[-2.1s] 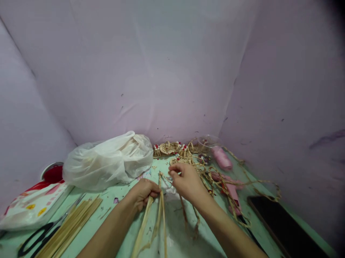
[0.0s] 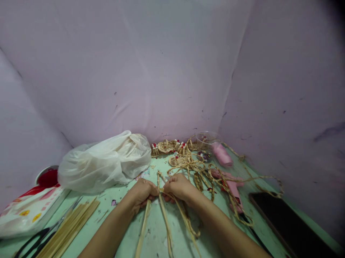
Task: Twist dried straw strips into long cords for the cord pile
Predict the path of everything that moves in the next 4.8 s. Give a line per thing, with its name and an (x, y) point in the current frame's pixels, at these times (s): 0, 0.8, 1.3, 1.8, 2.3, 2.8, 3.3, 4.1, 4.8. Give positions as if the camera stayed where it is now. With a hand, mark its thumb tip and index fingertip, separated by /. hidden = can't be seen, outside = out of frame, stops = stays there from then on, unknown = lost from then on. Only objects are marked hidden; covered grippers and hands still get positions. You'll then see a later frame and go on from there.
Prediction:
left hand: (158, 194)/(153, 196) (157, 196)/(154, 197) (157, 194)/(152, 196) (157, 193)/(149, 193) (158, 194)/(155, 195) (157, 199)/(157, 207) (162, 200)/(161, 206) (160, 193)/(160, 196) (155, 195)/(152, 197)
right hand: (165, 193)/(164, 195) (164, 200)/(161, 204) unknown

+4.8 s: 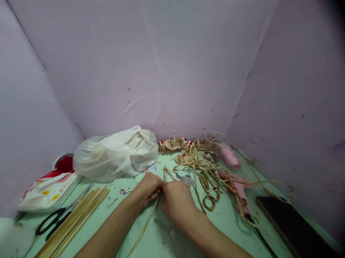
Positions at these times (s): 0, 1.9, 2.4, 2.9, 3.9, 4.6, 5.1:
braided straw cord with loose strands: (164, 181) (163, 183) (164, 185) (164, 187) (163, 187) (163, 190) (165, 182)
left hand: (162, 188)/(159, 189) (162, 193)/(161, 196) (161, 186)/(163, 189) (163, 190)/(164, 193) (161, 189)/(160, 191) (160, 192)/(158, 194) (165, 199)/(166, 202)
right hand: (165, 199)/(163, 198) (167, 190)/(166, 192) (167, 189)/(166, 192) (167, 192)/(166, 191) (166, 186)/(166, 189) (166, 192)/(167, 194) (168, 192)/(166, 192)

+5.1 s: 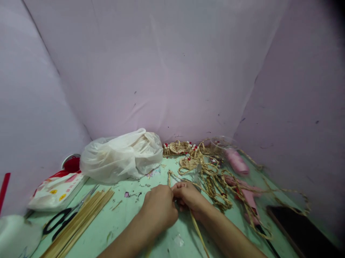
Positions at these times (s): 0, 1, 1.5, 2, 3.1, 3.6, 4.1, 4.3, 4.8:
braided straw cord with loose strands: (170, 186) (171, 194) (168, 193) (169, 196) (170, 194) (172, 196) stops
left hand: (170, 204)/(171, 207) (170, 199)/(168, 202) (165, 198)/(165, 199) unknown
right hand: (173, 196)/(171, 197) (176, 197)/(174, 199) (171, 201)/(170, 204) (170, 199)/(171, 201) (172, 199)/(173, 196) (178, 202)/(177, 204) (179, 209)/(174, 212) (185, 235)/(183, 243) (172, 202)/(171, 204)

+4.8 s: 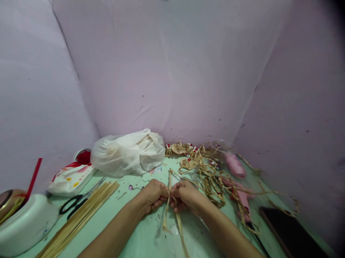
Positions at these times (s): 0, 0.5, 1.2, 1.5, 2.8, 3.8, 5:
left hand: (168, 197)/(166, 197) (165, 200)/(166, 207) (172, 193)/(172, 198) (169, 198)/(168, 199) (166, 200)/(164, 203) (110, 188)/(112, 189) (159, 199)/(162, 199)

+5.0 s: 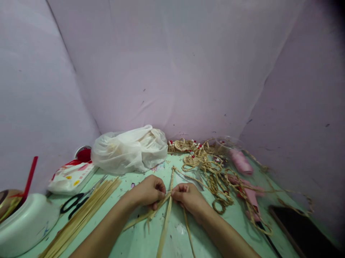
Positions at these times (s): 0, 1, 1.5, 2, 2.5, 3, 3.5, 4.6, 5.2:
single dried straw strip: (151, 213) (152, 218) (148, 225) (152, 220) (169, 221) (183, 219) (190, 218) hidden hidden
left hand: (163, 198)/(166, 198) (167, 199)/(167, 201) (139, 211)/(137, 214) (173, 198)/(165, 201) (174, 198)/(171, 202) (176, 198)/(175, 195) (175, 194)/(167, 195) (172, 196)/(170, 197) (167, 200)/(168, 203)

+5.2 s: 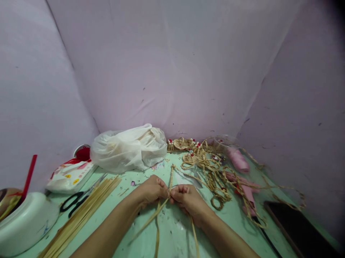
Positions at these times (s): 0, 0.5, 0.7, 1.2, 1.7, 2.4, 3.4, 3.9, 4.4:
left hand: (167, 198)/(168, 200) (172, 207)/(171, 211) (171, 195)/(169, 201) (170, 199)/(168, 198) (170, 199)/(168, 198) (167, 202)/(168, 209) (174, 205)/(172, 210) (171, 201)/(172, 205) (172, 202)/(173, 203)
right hand: (169, 193)/(171, 201) (173, 195)/(174, 195) (170, 193)/(173, 197) (175, 198)/(174, 201) (176, 211)/(173, 216) (173, 201)/(175, 203) (178, 202)/(177, 204) (173, 211)/(172, 216) (175, 202)/(176, 204)

